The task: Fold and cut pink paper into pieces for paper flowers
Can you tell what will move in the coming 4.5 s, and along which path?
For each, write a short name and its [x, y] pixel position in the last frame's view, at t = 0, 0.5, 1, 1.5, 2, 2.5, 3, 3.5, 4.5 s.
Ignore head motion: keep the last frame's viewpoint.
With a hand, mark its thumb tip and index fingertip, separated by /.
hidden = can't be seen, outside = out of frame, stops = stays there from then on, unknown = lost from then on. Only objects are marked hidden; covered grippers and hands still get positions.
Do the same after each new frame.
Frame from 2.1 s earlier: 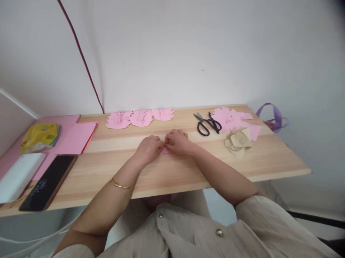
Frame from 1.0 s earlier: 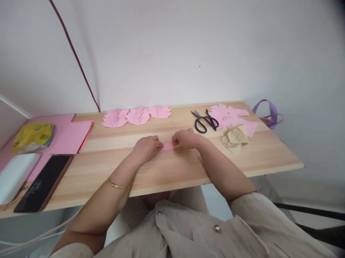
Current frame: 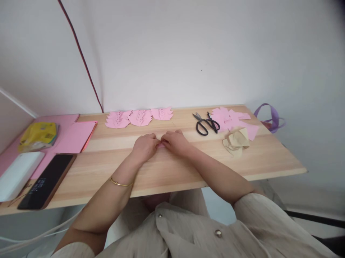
left hand: [158, 144]/[160, 145] [160, 145]/[160, 142] [153, 142]/[153, 135] [160, 146]/[160, 136] [153, 148]/[156, 139] [157, 146]/[157, 137] [157, 145]/[160, 141] stops
right hand: [165, 141]/[163, 142] [166, 144]/[164, 146] [169, 144]/[163, 142] [168, 144]/[163, 141] [168, 145]/[163, 141] [167, 145]/[163, 141] [168, 145]/[162, 141] [168, 144]/[164, 145] [178, 144]/[174, 147]

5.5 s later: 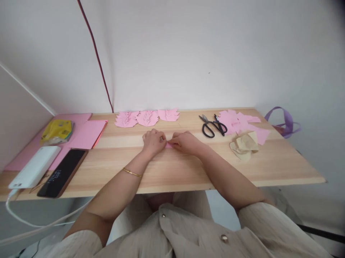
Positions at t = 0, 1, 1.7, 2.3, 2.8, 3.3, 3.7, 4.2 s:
right hand: [173, 145]/[171, 148] [172, 145]/[169, 145] [174, 146]/[170, 146] [170, 148]/[167, 150] [179, 148]/[176, 151] [172, 150]/[168, 152] [181, 147]/[177, 151] [173, 146]/[173, 148]

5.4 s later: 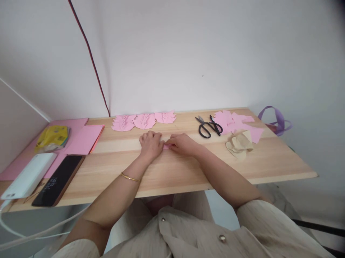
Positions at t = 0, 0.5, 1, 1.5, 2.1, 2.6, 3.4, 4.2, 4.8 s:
left hand: [162, 142]/[161, 135] [160, 142]/[159, 136] [160, 143]/[162, 141] stops
right hand: [171, 146]/[168, 147] [171, 146]/[166, 145] [171, 146]/[165, 145] [168, 146]/[166, 144] [173, 145]/[168, 143] [173, 143]/[170, 141] [170, 145]/[167, 147] [168, 144]/[167, 146] [172, 146]/[168, 143]

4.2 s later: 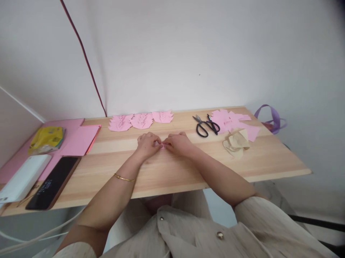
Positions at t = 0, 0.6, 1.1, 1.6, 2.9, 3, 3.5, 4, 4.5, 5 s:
folded pink paper strip: [162, 145] [162, 145] [161, 144] [161, 145] [158, 133] [159, 134] [161, 137] stops
left hand: [160, 145]/[160, 144] [157, 147]/[160, 143] [154, 147]/[155, 143] [154, 147]/[155, 145] [158, 136]/[155, 132] [159, 136]/[155, 134] [162, 139]/[160, 139] [164, 141]/[164, 141] [159, 134]/[156, 140] [162, 139]/[160, 142]
right hand: [166, 144]/[164, 145] [170, 146]/[166, 143] [168, 148]/[168, 141] [166, 144]/[166, 143] [165, 134]/[165, 137] [165, 135]/[165, 138] [166, 137]/[166, 139] [165, 140]/[166, 142] [166, 138]/[168, 141] [165, 136]/[167, 138]

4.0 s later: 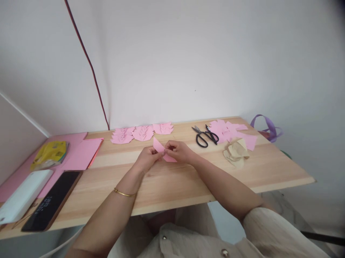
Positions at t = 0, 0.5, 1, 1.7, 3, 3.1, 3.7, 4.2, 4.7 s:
folded pink paper strip: [163, 150] [164, 150] [164, 149] [163, 148] [161, 143] [161, 143] [162, 144] [165, 144] [166, 145]
left hand: [165, 152]/[165, 152] [161, 146]/[158, 152] [164, 151]/[162, 153] [162, 149]/[163, 152] [164, 149]/[163, 152] [164, 149]/[163, 152] [165, 149]/[163, 154] [162, 148]/[161, 152] [166, 149]/[163, 155]
right hand: [166, 152]/[168, 153] [167, 150]/[170, 152] [166, 148]/[168, 150] [169, 150]/[166, 149] [166, 148]/[168, 143] [166, 148]/[167, 143] [165, 148]/[166, 150] [164, 149]/[165, 149] [164, 149]/[164, 148]

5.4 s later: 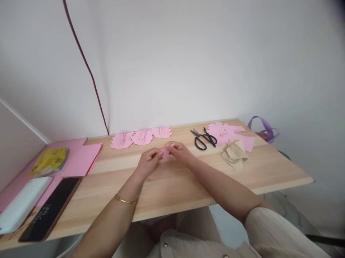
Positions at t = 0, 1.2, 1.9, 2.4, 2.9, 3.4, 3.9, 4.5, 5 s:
folded pink paper strip: [165, 152] [168, 150] [160, 145] [159, 149] [157, 147] [159, 148] [159, 147] [162, 146] [162, 151]
left hand: [163, 153]/[163, 158] [164, 153]/[163, 158] [159, 149]/[158, 152] [161, 152]/[161, 151] [160, 152]/[159, 152] [162, 153]/[161, 153] stops

